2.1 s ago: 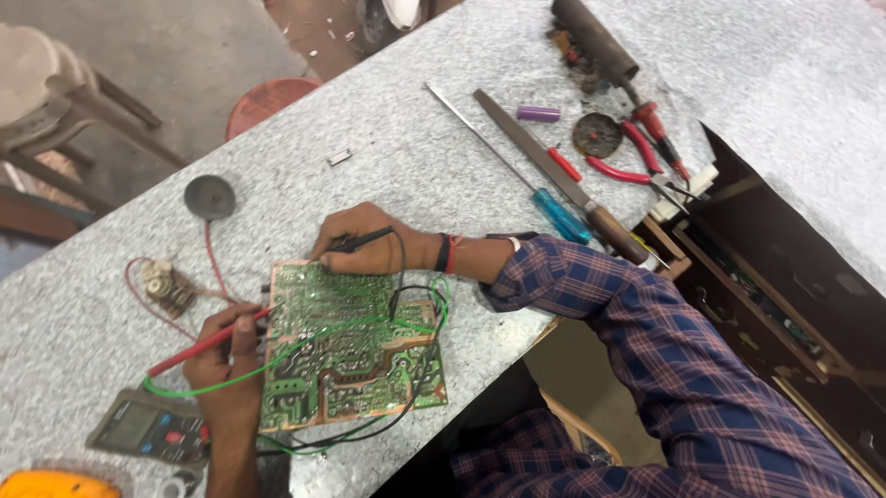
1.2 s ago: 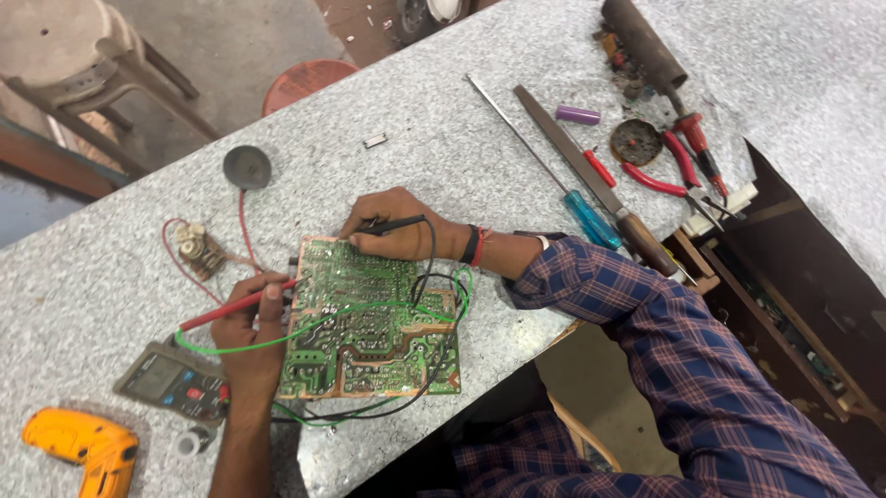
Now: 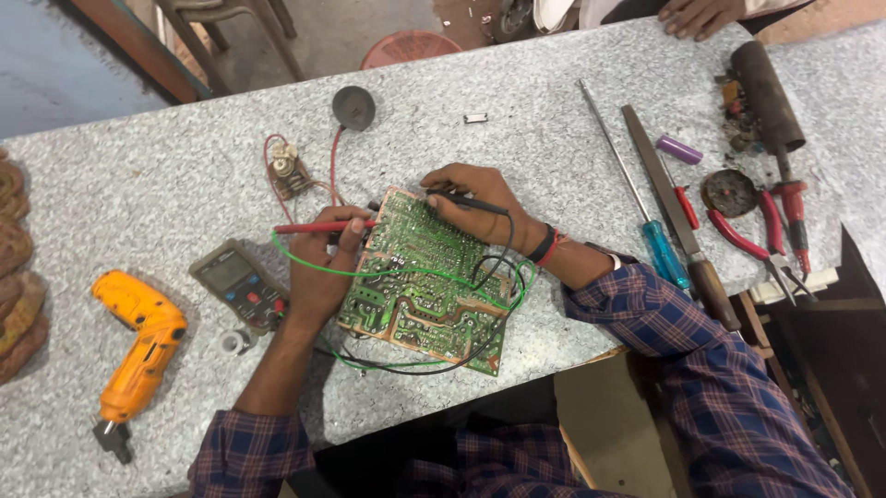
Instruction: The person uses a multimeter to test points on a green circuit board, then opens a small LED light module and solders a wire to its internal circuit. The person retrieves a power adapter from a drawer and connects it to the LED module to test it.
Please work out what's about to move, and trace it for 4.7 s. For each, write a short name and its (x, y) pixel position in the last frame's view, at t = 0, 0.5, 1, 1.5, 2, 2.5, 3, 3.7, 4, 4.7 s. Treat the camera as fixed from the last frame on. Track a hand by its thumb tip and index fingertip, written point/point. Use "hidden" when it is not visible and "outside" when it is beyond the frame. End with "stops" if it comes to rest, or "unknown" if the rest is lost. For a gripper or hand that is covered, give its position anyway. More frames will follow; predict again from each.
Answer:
green circuit board: (426, 279) (426, 279) (426, 279) (426, 279) (426, 279) (438, 307) (425, 307) (425, 287) (417, 283) (363, 294)
red multimeter probe: (324, 227) (313, 233) (290, 241) (342, 391) (299, 457) outside (60, 437) (98, 386) stops
black multimeter probe: (471, 202) (466, 207) (462, 207) (414, 289) (391, 372) (95, 440) (72, 425) stops
grey multimeter: (241, 285) (241, 285) (241, 285) (241, 285) (241, 285) (241, 285) (241, 285) (213, 298) (176, 293) (190, 312)
orange electric screwdriver: (147, 339) (147, 339) (147, 339) (147, 339) (147, 339) (147, 339) (147, 339) (147, 339) (131, 340) (138, 360)
left hand: (360, 221)/(362, 217) (345, 227)/(349, 223) (324, 235)/(331, 232) (376, 395)/(382, 351) (310, 442)/(348, 427) outside/(64, 495) (85, 455)/(42, 434) (253, 318)/(155, 290) (222, 312)/(126, 292) (314, 293)/(292, 274)
right hand: (432, 202)/(426, 185) (418, 209)/(413, 188) (433, 211)/(427, 197) (428, 330)/(433, 309) (406, 427)/(386, 422) (406, 373)/(392, 364) (393, 315)/(383, 284) (404, 234)/(410, 239) (411, 219)/(411, 231) (436, 269)/(415, 243)

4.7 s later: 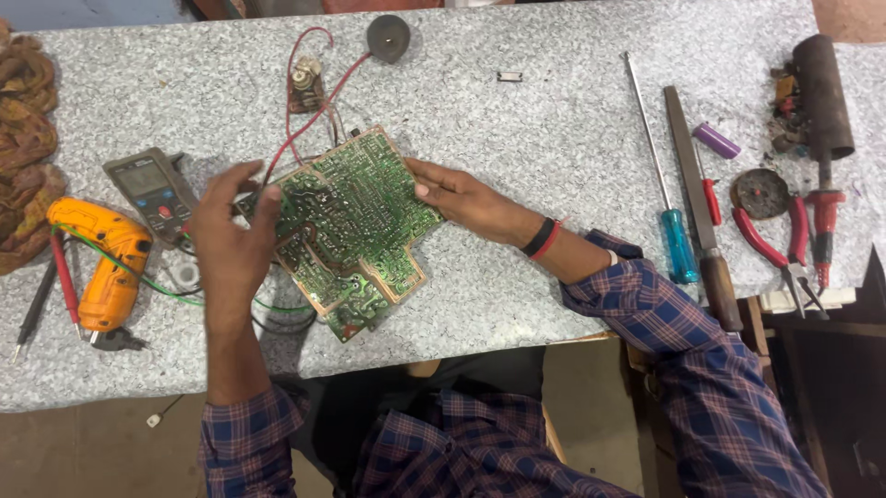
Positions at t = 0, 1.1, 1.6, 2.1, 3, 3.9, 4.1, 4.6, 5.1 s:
green circuit board: (349, 224) (338, 228) (315, 220) (261, 185) (255, 189) stops
LED bulb body: hidden hidden hidden (482, 119) (453, 210) (436, 155) (411, 157) (402, 156) (413, 168)
white bulb dome: hidden hidden hidden (462, 109) hidden (432, 137) (409, 136) (401, 129) (422, 151)
left hand: (275, 188)/(255, 164) (249, 198)/(241, 183) (230, 204)/(194, 184) (174, 191)/(152, 186) (430, 207)/(436, 172) (415, 167)/(406, 140) (434, 162)/(406, 114) (414, 141)/(411, 131) (433, 187)/(401, 114)
right hand: (419, 190)/(404, 163) (399, 188)/(382, 177) (401, 185)/(385, 173) (486, 122)/(504, 98) (444, 238)/(444, 201) (411, 165)/(418, 140) (411, 173)/(402, 141) (415, 121)/(402, 104) (410, 155)/(407, 135)

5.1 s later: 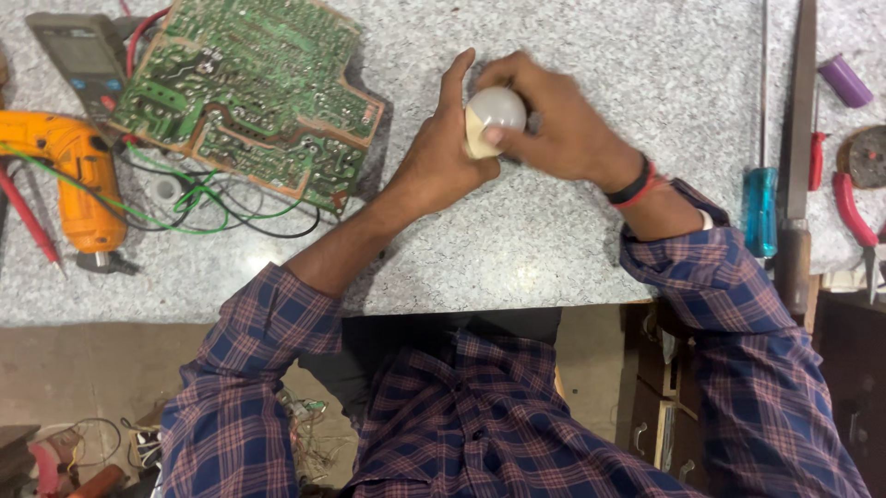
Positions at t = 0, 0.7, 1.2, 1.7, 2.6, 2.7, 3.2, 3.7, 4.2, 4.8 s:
LED bulb body: (480, 138) (499, 197) (474, 226) (458, 223) (433, 209) (434, 207) (433, 188) (441, 161) (453, 153) (434, 135)
white bulb dome: (498, 113) (508, 177) (485, 203) (468, 184) (440, 176) (440, 173) (436, 164) (449, 142) (461, 142) (442, 125)
small red screwdriver: (817, 159) (817, 159) hidden hidden hidden hidden hidden hidden hidden (521, 204)
left hand: (499, 162)/(469, 45) (548, 219)/(521, 185) (511, 249)/(493, 199) (470, 198)/(485, 177) (442, 183)/(457, 167) (444, 183)/(458, 164) (440, 173)/(444, 146) (442, 141)/(461, 124) (466, 116)/(471, 129) (436, 84)/(449, 110)
right hand: (487, 130)/(482, 88) (697, 183)/(713, 145) (764, 237)/(762, 220) (623, 240)/(598, 241) (480, 231)/(464, 209) (481, 229)/(465, 207) (475, 216)/(457, 196) (483, 187)/(466, 171) (494, 176)/(476, 160) (477, 160)/(457, 144)

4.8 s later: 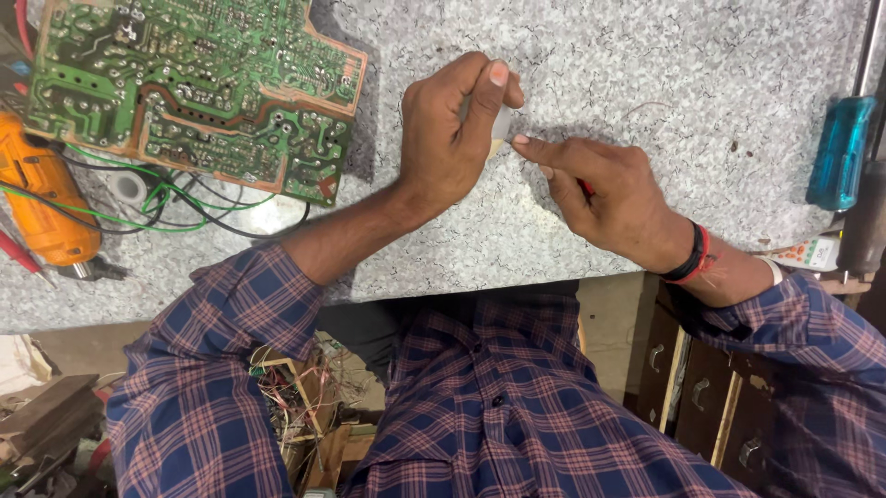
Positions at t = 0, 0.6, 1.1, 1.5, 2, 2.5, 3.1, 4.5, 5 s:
LED bulb body: (493, 145) hidden hidden hidden (501, 101) (520, 90) (524, 182) (519, 166) (513, 175)
white bulb dome: (501, 122) (464, 43) (473, 72) (493, 49) (517, 19) (542, 11) (469, 46) stops
small red screwdriver: (584, 184) (577, 100) (551, 90) (571, 90) (577, 126) (603, 122) (638, 118) (643, 69) (643, 69)
left hand: (500, 70)/(511, 99) (476, 21)/(483, 60) (486, 38)/(491, 79) (492, 4)/(493, 45) (548, 60)/(544, 35) (540, 112)/outside (537, 199)/(555, 147) (529, 166)/(543, 128) (527, 190)/(544, 144)
right hand: (550, 168)/(522, 146) (549, 113)/(511, 107) (529, 109)/(514, 104) (527, 100)/(531, 104) (534, 100)/(545, 113) (563, 98)/(562, 116) (613, 95)/(615, 126) (514, 172)/(542, 129) (534, 180)/(540, 138)

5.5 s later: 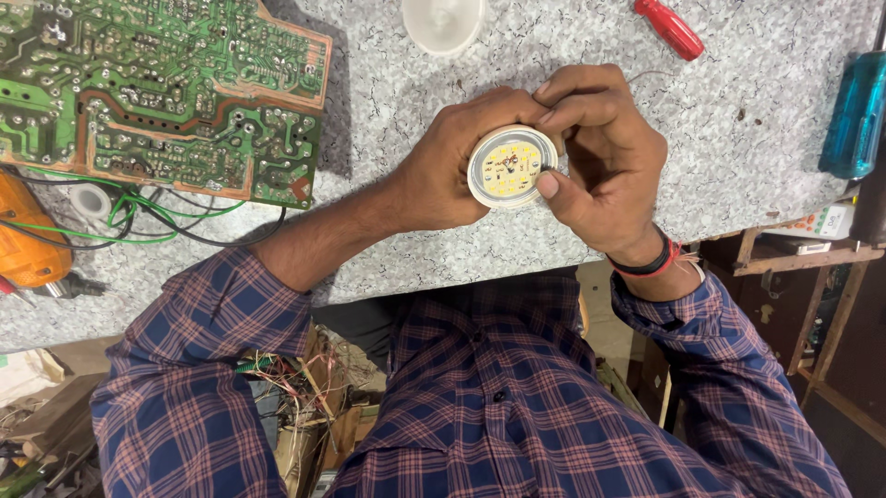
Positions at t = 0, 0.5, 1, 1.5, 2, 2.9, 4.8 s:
LED bulb body: (512, 167) (510, 164) (513, 165) (514, 175) (513, 178) (509, 178) (675, 325)
left hand: (535, 184)/(549, 134) (536, 183)/(548, 133) (537, 186)/(551, 134) (536, 189)/(550, 141) (536, 194)/(546, 147) (533, 194)/(546, 146) (672, 314)/(696, 303)
right hand: (540, 178)/(546, 125) (541, 181)/(542, 118) (534, 181)/(546, 124) (536, 185)/(548, 131) (535, 187)/(546, 138) (531, 189)/(543, 140) outside

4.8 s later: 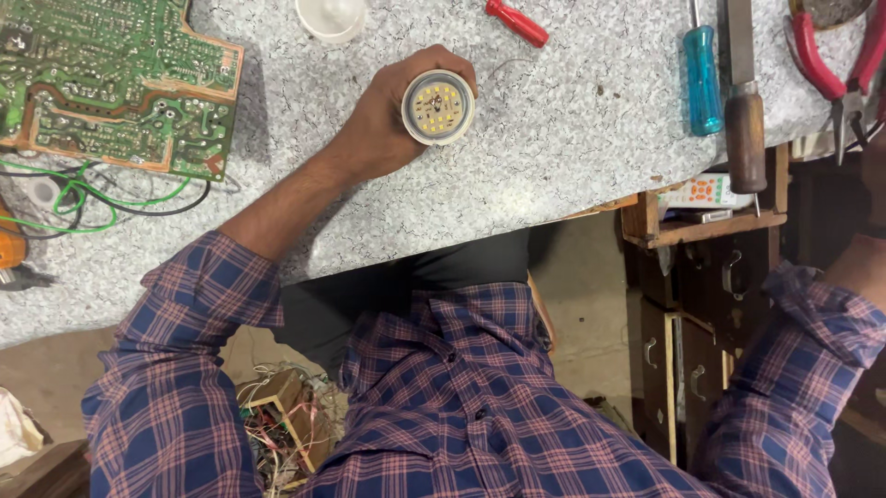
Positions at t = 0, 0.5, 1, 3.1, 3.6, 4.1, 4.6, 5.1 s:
LED bulb body: (438, 108) (393, 113) (230, 69) outside outside stops
red soldering iron: hidden hidden hidden hidden outside outside (846, 174) (832, 115)
red-handled pliers: (839, 76) (839, 76) (839, 76) (839, 76) (787, 38) (754, 37) (793, 12) (778, 13)
left hand: (469, 133)/(470, 99) (435, 139)/(435, 94) (317, 99)/(288, 51) (417, 56)/outside (702, 130)/(748, 107) (705, 107)/(757, 76) (751, 47)/outside (747, 53)/outside
right hand: (819, 95)/(849, 65) (610, 97)/(652, 29) (263, 96)/(278, 14) unknown

